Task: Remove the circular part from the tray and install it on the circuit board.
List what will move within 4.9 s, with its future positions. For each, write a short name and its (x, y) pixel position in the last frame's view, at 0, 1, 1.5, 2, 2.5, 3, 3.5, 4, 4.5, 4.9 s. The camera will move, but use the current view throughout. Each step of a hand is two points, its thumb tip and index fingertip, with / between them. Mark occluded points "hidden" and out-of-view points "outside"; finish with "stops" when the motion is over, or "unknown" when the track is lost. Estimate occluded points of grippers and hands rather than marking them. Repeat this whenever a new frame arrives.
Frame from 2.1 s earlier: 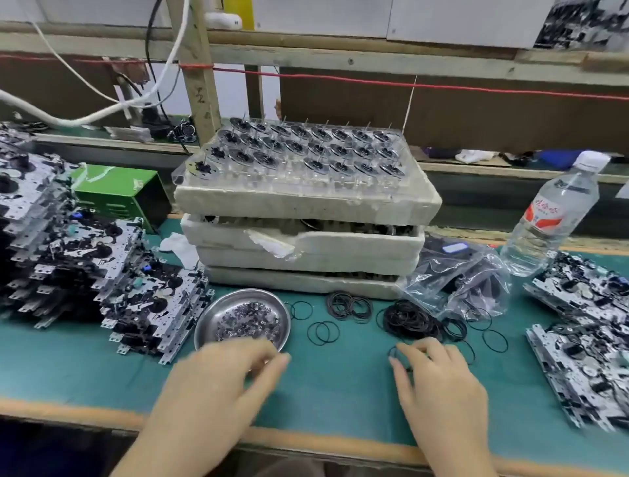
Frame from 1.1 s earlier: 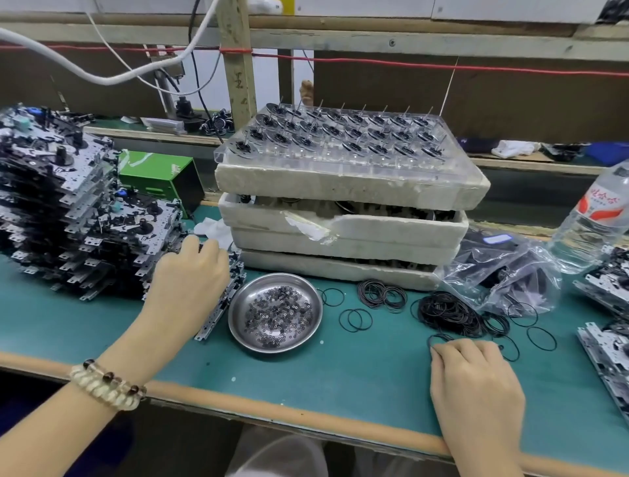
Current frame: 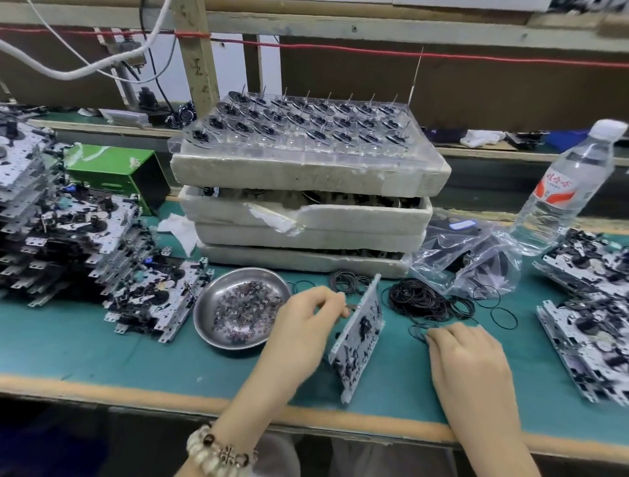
metal cassette mechanism board: (357, 337) (359, 354) stops
round flywheel with shaft: (318, 137) (318, 137) (318, 137) (321, 128) (359, 258) (363, 309) (372, 316) (373, 326) (374, 330) (374, 342)
thin black rubber belt: (422, 332) (428, 336) (427, 336) (432, 335) (459, 281) (376, 312) (382, 311) (374, 329) hidden hidden
left hand: (342, 290)/(346, 322) (347, 293)/(340, 297) (292, 110)/(284, 122) (309, 106)/(293, 110) (349, 249)/(354, 254) (356, 306)/(349, 316) (367, 317)/(357, 321) (353, 312)/(356, 313) (356, 319)/(359, 321) (369, 339)/(355, 317)
right hand: (452, 349)/(447, 351) (437, 335)/(436, 341) (437, 330)/(435, 332) (437, 332)/(435, 335) (457, 290)/(446, 291) (390, 295)/(393, 306) (395, 294)/(399, 304) (370, 316)/(397, 338) (380, 332)/(410, 333) (375, 351)/(414, 348)

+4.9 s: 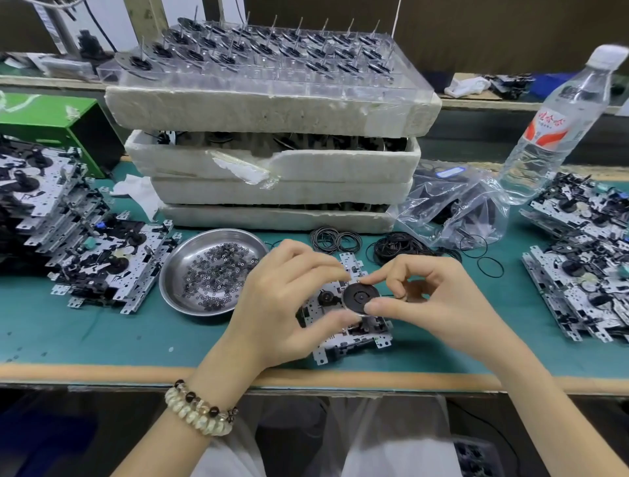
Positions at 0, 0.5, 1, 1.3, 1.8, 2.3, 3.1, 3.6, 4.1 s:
metal cassette mechanism board: (346, 313) (346, 313) (352, 305) (358, 308) (353, 306) (365, 305) (343, 270) (315, 309) (315, 309)
round flywheel with shaft: (361, 297) (361, 311) (365, 273) (368, 276) (366, 274) (365, 274) hidden hidden hidden
left hand: (356, 293)/(340, 273) (324, 255)/(320, 271) (343, 277)/(350, 266) (343, 274)/(369, 267) (335, 270)/(372, 267) (341, 287)/(365, 284) (214, 249)/(235, 216) (240, 247)/(229, 212) (191, 238)/(194, 215)
right hand: (363, 306)/(404, 300) (360, 323)/(401, 321) (361, 279)/(392, 290) (362, 293)/(384, 306) (347, 322)/(359, 323) (411, 292)/(424, 323) (366, 311)/(354, 337) (277, 237)/(284, 232) (239, 254)/(240, 261)

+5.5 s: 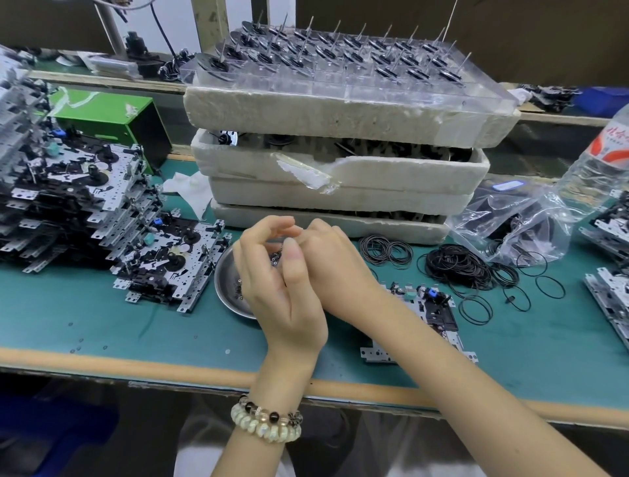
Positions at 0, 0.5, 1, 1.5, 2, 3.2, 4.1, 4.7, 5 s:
left hand: (277, 241)/(285, 217) (387, 278)/(381, 248) (408, 359)/(414, 254) (405, 357)/(419, 259) (397, 347)/(412, 266) (426, 365)/(418, 266) (421, 361)/(416, 261) (425, 359)/(430, 269) (431, 370)/(436, 273)
right hand: (282, 259)/(290, 275) (395, 233)/(395, 244) (396, 286)/(402, 295) (395, 287)/(403, 299) (394, 290)/(400, 300) (398, 306)/(404, 309) (399, 305)/(399, 305) (405, 307)/(408, 307) (408, 312)/(412, 313)

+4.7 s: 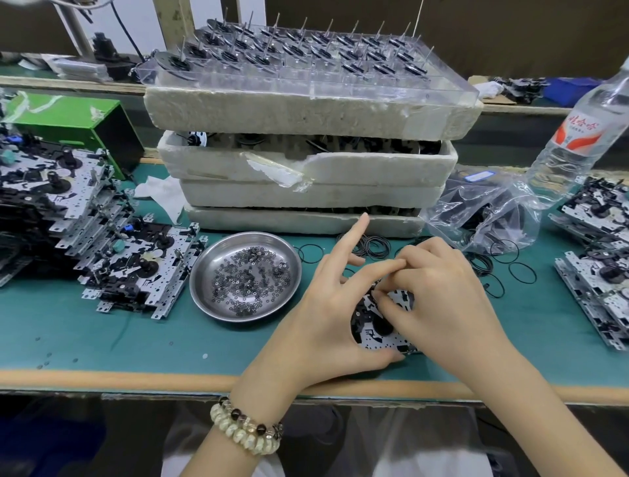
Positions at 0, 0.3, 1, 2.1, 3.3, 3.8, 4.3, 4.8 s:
metal cassette mechanism board: (385, 319) (389, 326) (407, 328) outside (622, 261) stops
metal cassette mechanism board: (144, 264) (144, 264) (144, 264) (144, 264) (144, 264) (157, 265) (208, 229) (389, 306)
thin black rubber belt: hidden hidden hidden (475, 300) (409, 308) (412, 310) (445, 298) (479, 293)
left hand: (402, 350)/(403, 261) (408, 361)/(408, 265) (371, 270)/(373, 241) (390, 286)/(379, 255) (205, 233)/(198, 232) (160, 218)/(139, 248) (220, 169)/(209, 214) (350, 254)/(337, 292)
right hand: (382, 300)/(385, 300) (385, 305)/(389, 306) (391, 373)/(370, 271) (569, 268)/outside (414, 293)/(415, 303) (419, 297)/(417, 309) (445, 282)/(443, 297) (491, 276)/(476, 283)

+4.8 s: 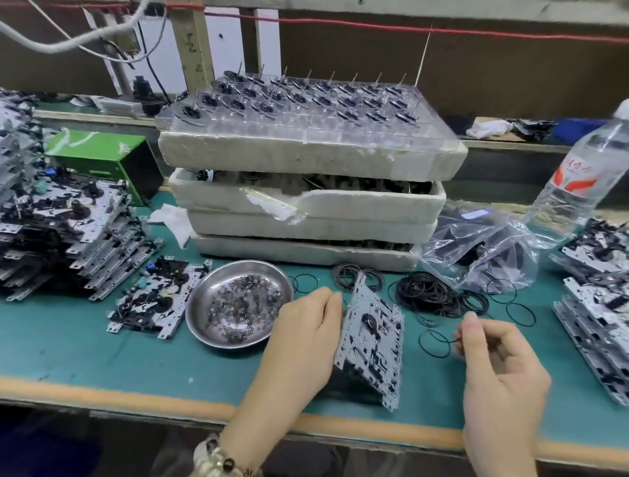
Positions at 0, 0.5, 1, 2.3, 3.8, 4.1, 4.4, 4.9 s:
metal cassette mechanism board: (371, 341) (375, 353) (375, 353) (375, 353) (375, 353) (375, 353) (375, 353) (386, 355)
round flywheel with shaft: hidden hidden hidden (389, 359) (389, 338) (389, 337) (395, 354) (404, 328)
thin black rubber belt: (462, 334) (436, 337) (436, 338) (408, 351) (393, 339) hidden hidden hidden
left hand: (337, 287)/(322, 325) (335, 147)/(332, 171) (334, 79)/(327, 86) (383, 352)/(368, 362) (350, 313)/(361, 327) (352, 310)/(359, 321) (380, 334)/(370, 311) (332, 292)/(344, 312)
right hand: (475, 317)/(461, 324) (438, 320)/(436, 325) (447, 323)/(440, 330) (435, 334)/(437, 354) (395, 345)/(435, 345) (398, 343)/(434, 344) (398, 367)/(441, 366) (396, 335)/(439, 350)

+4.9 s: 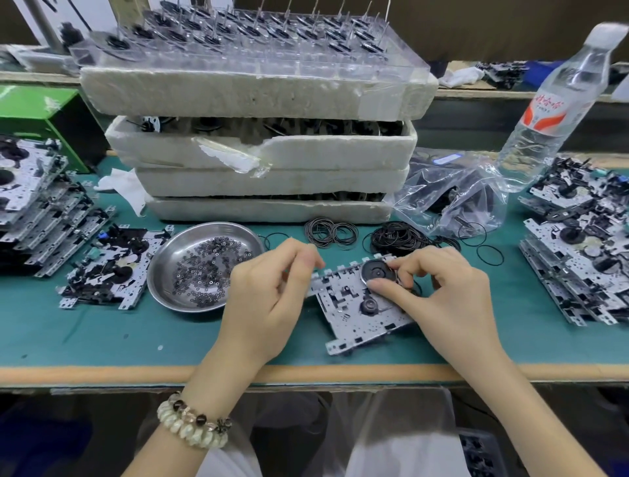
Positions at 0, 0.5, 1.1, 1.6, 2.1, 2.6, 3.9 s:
metal cassette mechanism board: (362, 303) (367, 306) (365, 307) (372, 306) (390, 267) (319, 301) (327, 277)
round flywheel with shaft: (378, 274) (370, 273) (370, 273) (370, 273) (385, 234) hidden hidden
left hand: (302, 243)/(317, 264) (340, 264)/(368, 268) (338, 263)/(368, 267) (340, 264)/(361, 232) (248, 228)/(264, 196) (170, 242)/(149, 213) (184, 238)/(153, 209)
right hand: (370, 283)/(413, 292) (365, 297)/(389, 305) (372, 309)/(378, 314) (418, 292)/(428, 314) (437, 213)/(449, 252) (316, 353)/(312, 385) (221, 244)/(222, 238)

